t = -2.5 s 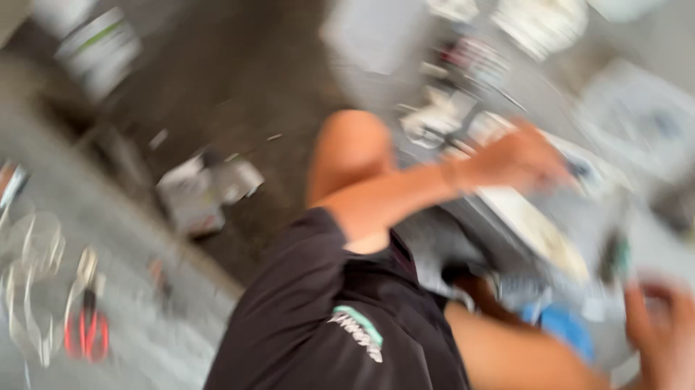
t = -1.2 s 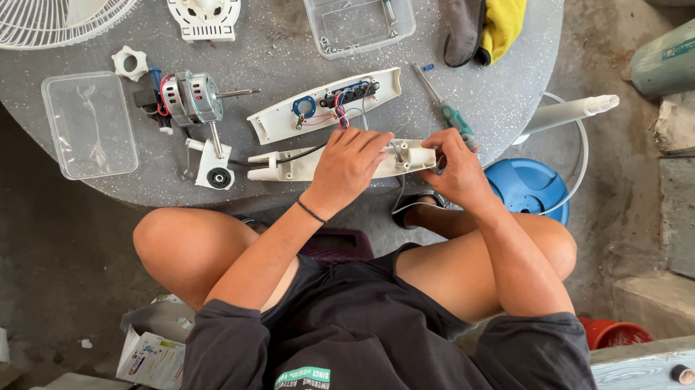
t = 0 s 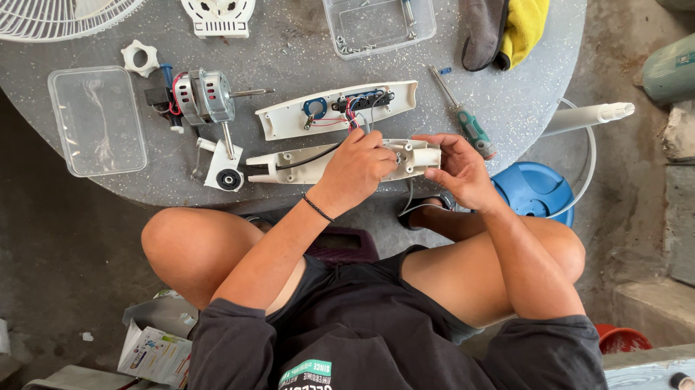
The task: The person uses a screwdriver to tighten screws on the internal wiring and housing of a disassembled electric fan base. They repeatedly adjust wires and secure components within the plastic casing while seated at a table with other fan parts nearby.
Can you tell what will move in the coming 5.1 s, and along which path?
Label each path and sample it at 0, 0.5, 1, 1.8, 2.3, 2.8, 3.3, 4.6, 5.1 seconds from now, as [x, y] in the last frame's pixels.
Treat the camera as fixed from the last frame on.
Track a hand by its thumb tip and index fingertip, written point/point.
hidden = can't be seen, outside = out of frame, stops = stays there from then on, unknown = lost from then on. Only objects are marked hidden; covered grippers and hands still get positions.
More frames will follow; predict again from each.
small blue plastic cord clamp: [445, 70] [445, 70] [445, 70] [445, 70] [445, 70] [445, 70] [449, 71] [437, 136] [400, 145]
left hand: [386, 169]/[389, 169] [389, 163]/[386, 140] [382, 157]/[386, 145] [374, 171]/[386, 146] [375, 168]/[386, 146] [379, 170]/[385, 148] stops
right hand: [427, 171]/[429, 141] [421, 170]/[421, 137] [415, 163]/[415, 129] [442, 153]/[440, 125] [444, 153]/[443, 138] [465, 90]/[461, 78] [453, 76]/[457, 71] [445, 130]/[436, 124] [408, 144]/[409, 139]

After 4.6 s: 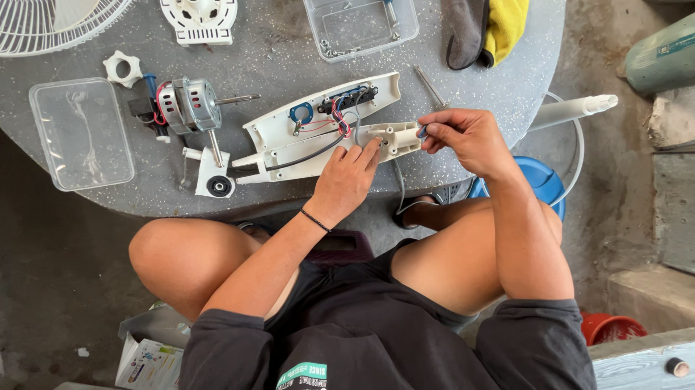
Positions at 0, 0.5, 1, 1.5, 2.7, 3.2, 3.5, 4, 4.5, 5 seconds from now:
small blue plastic cord clamp: [422, 131] [387, 141] [381, 145] [382, 140] [381, 144] [401, 139] [394, 141] [377, 143] [373, 144] [381, 140]
right hand: [431, 126]/[422, 121] [395, 141]/[395, 136] [385, 138]/[389, 138] [394, 140]/[391, 134] [387, 148]/[393, 145] [415, 139]/[412, 142] [403, 141]/[401, 136] [390, 139]/[385, 137] [382, 141]/[383, 139] [396, 146]/[395, 138]

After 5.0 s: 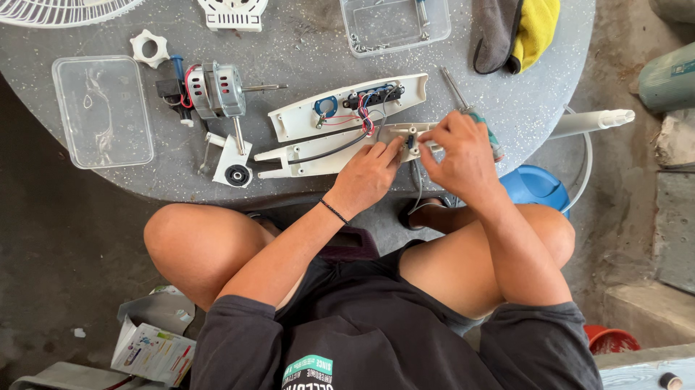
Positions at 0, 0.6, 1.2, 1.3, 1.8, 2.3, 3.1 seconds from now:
white housing half with black cable: [347, 152] [342, 146] [338, 138] [337, 136] [347, 140] stops
left hand: [391, 169]/[395, 152] [391, 159]/[391, 146] [393, 155]/[396, 142] [394, 154]/[397, 142] [396, 160]/[395, 152] stops
right hand: [421, 147]/[421, 139] [409, 143]/[414, 142] [410, 130]/[419, 126] [413, 131]/[421, 129] [412, 140]/[420, 136] stops

